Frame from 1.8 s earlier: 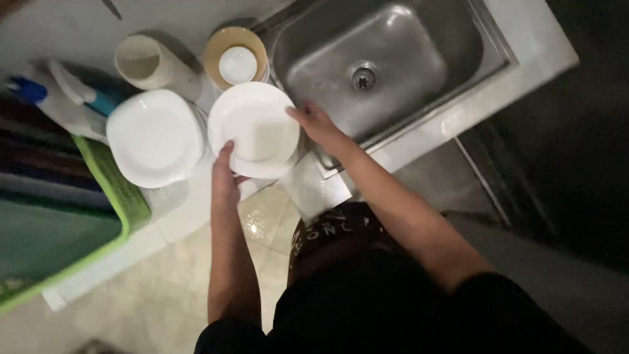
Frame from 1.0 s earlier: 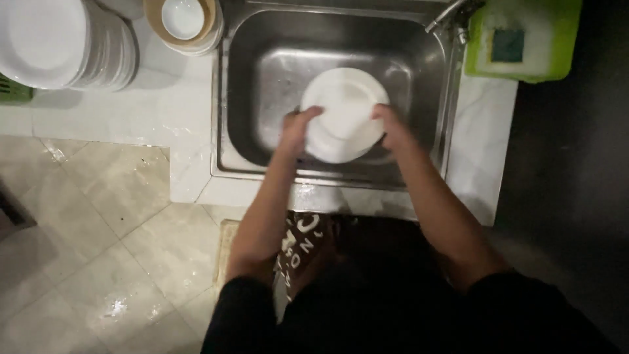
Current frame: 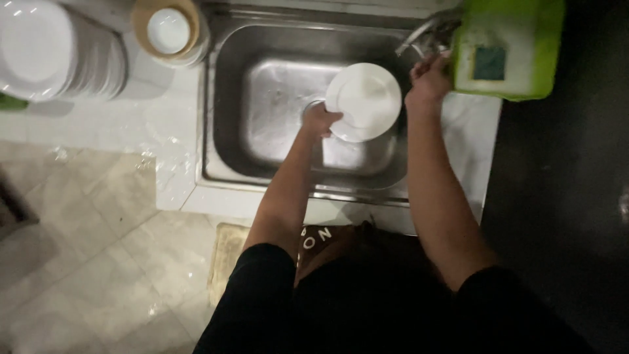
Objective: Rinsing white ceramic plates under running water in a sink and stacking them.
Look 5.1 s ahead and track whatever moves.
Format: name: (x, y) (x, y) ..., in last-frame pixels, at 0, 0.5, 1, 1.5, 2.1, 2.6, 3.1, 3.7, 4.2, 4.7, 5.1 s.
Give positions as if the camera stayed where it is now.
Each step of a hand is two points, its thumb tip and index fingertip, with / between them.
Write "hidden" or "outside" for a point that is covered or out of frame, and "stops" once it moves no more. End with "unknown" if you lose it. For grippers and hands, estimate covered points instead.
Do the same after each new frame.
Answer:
round white plate: hidden hidden (369, 76) (389, 85) (399, 81) (408, 81) (404, 84) (388, 85) (380, 80) (403, 101) (406, 108)
left hand: (343, 115)/(339, 113) (338, 107)/(322, 94) (346, 82)/(347, 27) (416, 80)/(402, 47) (413, 137)/(427, 103) (399, 122)/(415, 104) (385, 133)/(390, 95) (385, 101)/(376, 83) (360, 32)/(332, 59) (393, 37)/(394, 52) (384, 108)/(381, 89)
right hand: (446, 50)/(436, 54) (400, 83)/(412, 68) (391, 65)/(403, 51) (427, 81)/(401, 73) (453, 89)/(424, 81) (461, 87)/(437, 68) (460, 79)/(427, 66) (414, 65)/(394, 58) (408, 86)/(401, 85) (407, 130)/(406, 105) (445, 98)/(419, 88)

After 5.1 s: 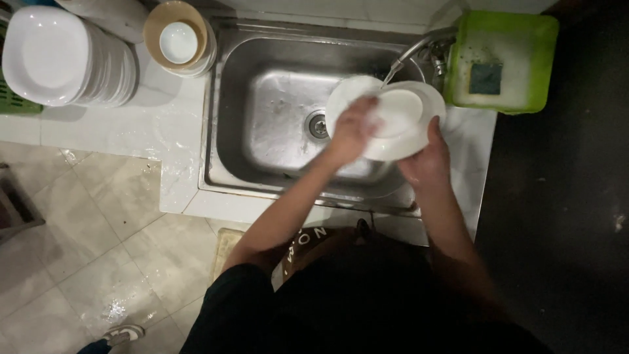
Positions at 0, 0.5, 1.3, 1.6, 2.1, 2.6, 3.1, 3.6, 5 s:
round white plate: (399, 120) (355, 114) (275, 104) (275, 107) (275, 107) (275, 107) (275, 107) (275, 107) hidden
round white plate: hidden hidden (359, 110) (375, 113) (395, 123) (385, 118) (354, 110) (369, 102) (273, 96)
left hand: (378, 120)/(376, 101) (338, 101)/(340, 98) (305, 111)/(298, 106) (397, 57)/(408, 58) (387, 103)/(380, 68) (381, 86)/(362, 49) (383, 128)/(400, 115) (394, 68)/(390, 76) (309, 117)/(301, 100)
right hand: (436, 112)/(412, 102) (395, 136)/(399, 128) (376, 130)/(383, 132) (407, 114)/(408, 107) (433, 114)/(405, 93) (437, 118)/(406, 96) (413, 80)/(394, 82) (392, 113)/(391, 99) (388, 127)/(395, 124)

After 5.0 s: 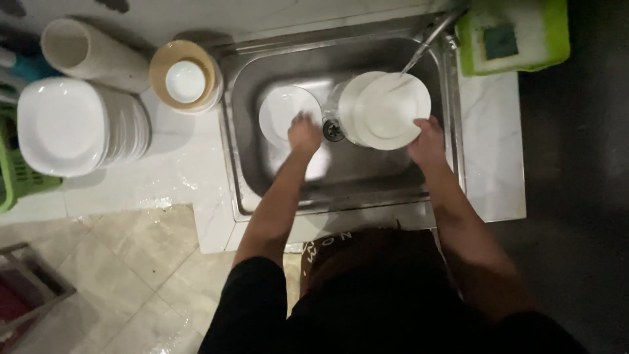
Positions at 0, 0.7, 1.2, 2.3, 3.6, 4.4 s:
round white plate: (392, 110) (424, 95) (420, 92) (394, 88) (409, 110) (357, 109)
left hand: (325, 127)/(313, 112) (413, 119)/(417, 94) (406, 119)/(417, 98) (373, 73)/(366, 65) (437, 81)/(437, 85) (349, 114)/(346, 104)
right hand: (413, 118)/(418, 113) (468, 103)/(432, 78) (472, 91)/(428, 76) (420, 82)/(413, 92) (442, 102)/(405, 92) (390, 93)/(388, 93)

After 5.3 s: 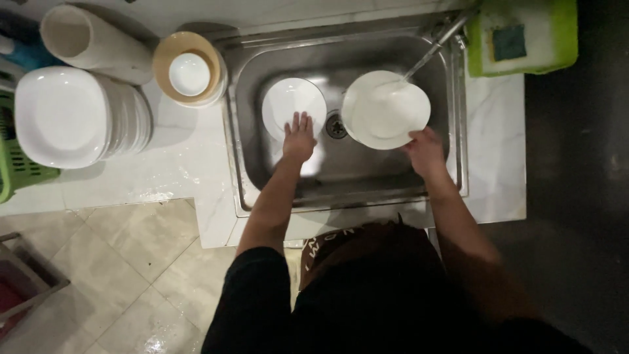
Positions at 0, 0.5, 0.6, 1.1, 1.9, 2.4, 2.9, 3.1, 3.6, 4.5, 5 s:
round white plate: (391, 110) (409, 99) (418, 92) (413, 90) (407, 103) (430, 104) (376, 91) (355, 91) (294, 113) stops
round white plate: hidden hidden hidden hidden hidden hidden hidden hidden (378, 108) (409, 109) (388, 99)
left hand: (316, 139)/(311, 116) (449, 83)/(448, 58) (448, 111)/(458, 78) (424, 126)/(437, 93) (422, 122)/(432, 95) (426, 78)/(413, 81) (369, 101)/(360, 79) (347, 109)/(345, 95) (308, 136)/(315, 119) (442, 70)/(442, 82) (423, 89)/(405, 48)
right hand: (408, 131)/(414, 129) (455, 105)/(437, 81) (463, 98)/(444, 79) (462, 86)/(428, 79) (440, 76)/(420, 90) (467, 113)/(439, 97) (409, 50)/(398, 65) (392, 88)/(403, 93) (386, 132)/(394, 137) (424, 124)/(430, 101) (442, 96)/(418, 82)

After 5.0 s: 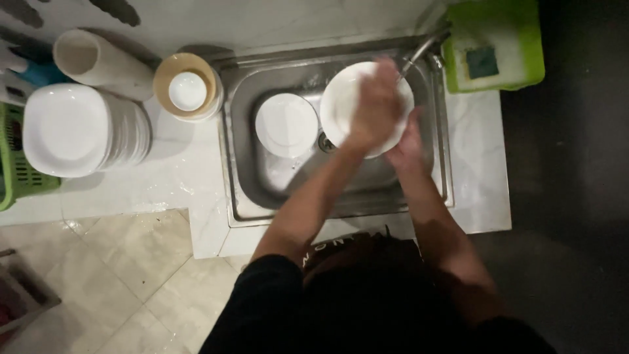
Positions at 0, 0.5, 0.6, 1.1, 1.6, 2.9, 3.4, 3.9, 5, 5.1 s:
round white plate: (367, 108) (376, 105) (394, 108) (401, 109) (400, 104) (280, 120) (286, 119) stops
round white plate: hidden hidden hidden hidden hidden (361, 119) (366, 119) (390, 113) (377, 105) (396, 112)
left hand: (403, 101)/(385, 65) (412, 112)/(407, 79) (409, 116)/(403, 87) (403, 115)/(400, 106) (391, 61)/(378, 78) (288, 139)/(296, 122) (296, 152)/(299, 131) (399, 87)/(387, 55) (416, 121)/(417, 94) (410, 149)/(417, 121)
right hand: (420, 107)/(398, 95) (427, 105)/(406, 87) (443, 109)/(419, 94) (438, 96)/(412, 103) (439, 116)/(419, 100) (373, 142)/(381, 152) (379, 141)/(384, 145) (434, 116)/(413, 106) (428, 94)/(399, 95) (436, 97)/(418, 104)

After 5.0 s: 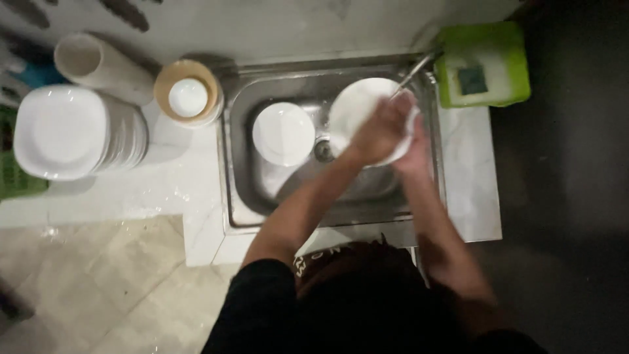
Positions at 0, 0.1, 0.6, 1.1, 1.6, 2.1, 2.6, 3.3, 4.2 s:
round white plate: (374, 120) (391, 126) (382, 126) (401, 131) (366, 130) (288, 134) (281, 132) stops
round white plate: hidden hidden hidden hidden hidden (361, 134) (370, 133) (373, 116) (393, 103)
left hand: (408, 136)/(409, 111) (403, 163)/(409, 136) (383, 110)/(378, 110) (427, 83)/(412, 102) (354, 137)/(351, 133) (302, 155)/(306, 142) (299, 162)/(298, 142) (408, 130)/(406, 102) (382, 116)/(380, 98)
right hand: (419, 111)/(392, 111) (427, 114)/(410, 120) (406, 86)/(385, 97) (390, 163)/(393, 147) (392, 136)/(392, 121) (369, 157)/(379, 160) (389, 143)/(395, 143) (428, 112)/(390, 105) (408, 107)/(397, 119)

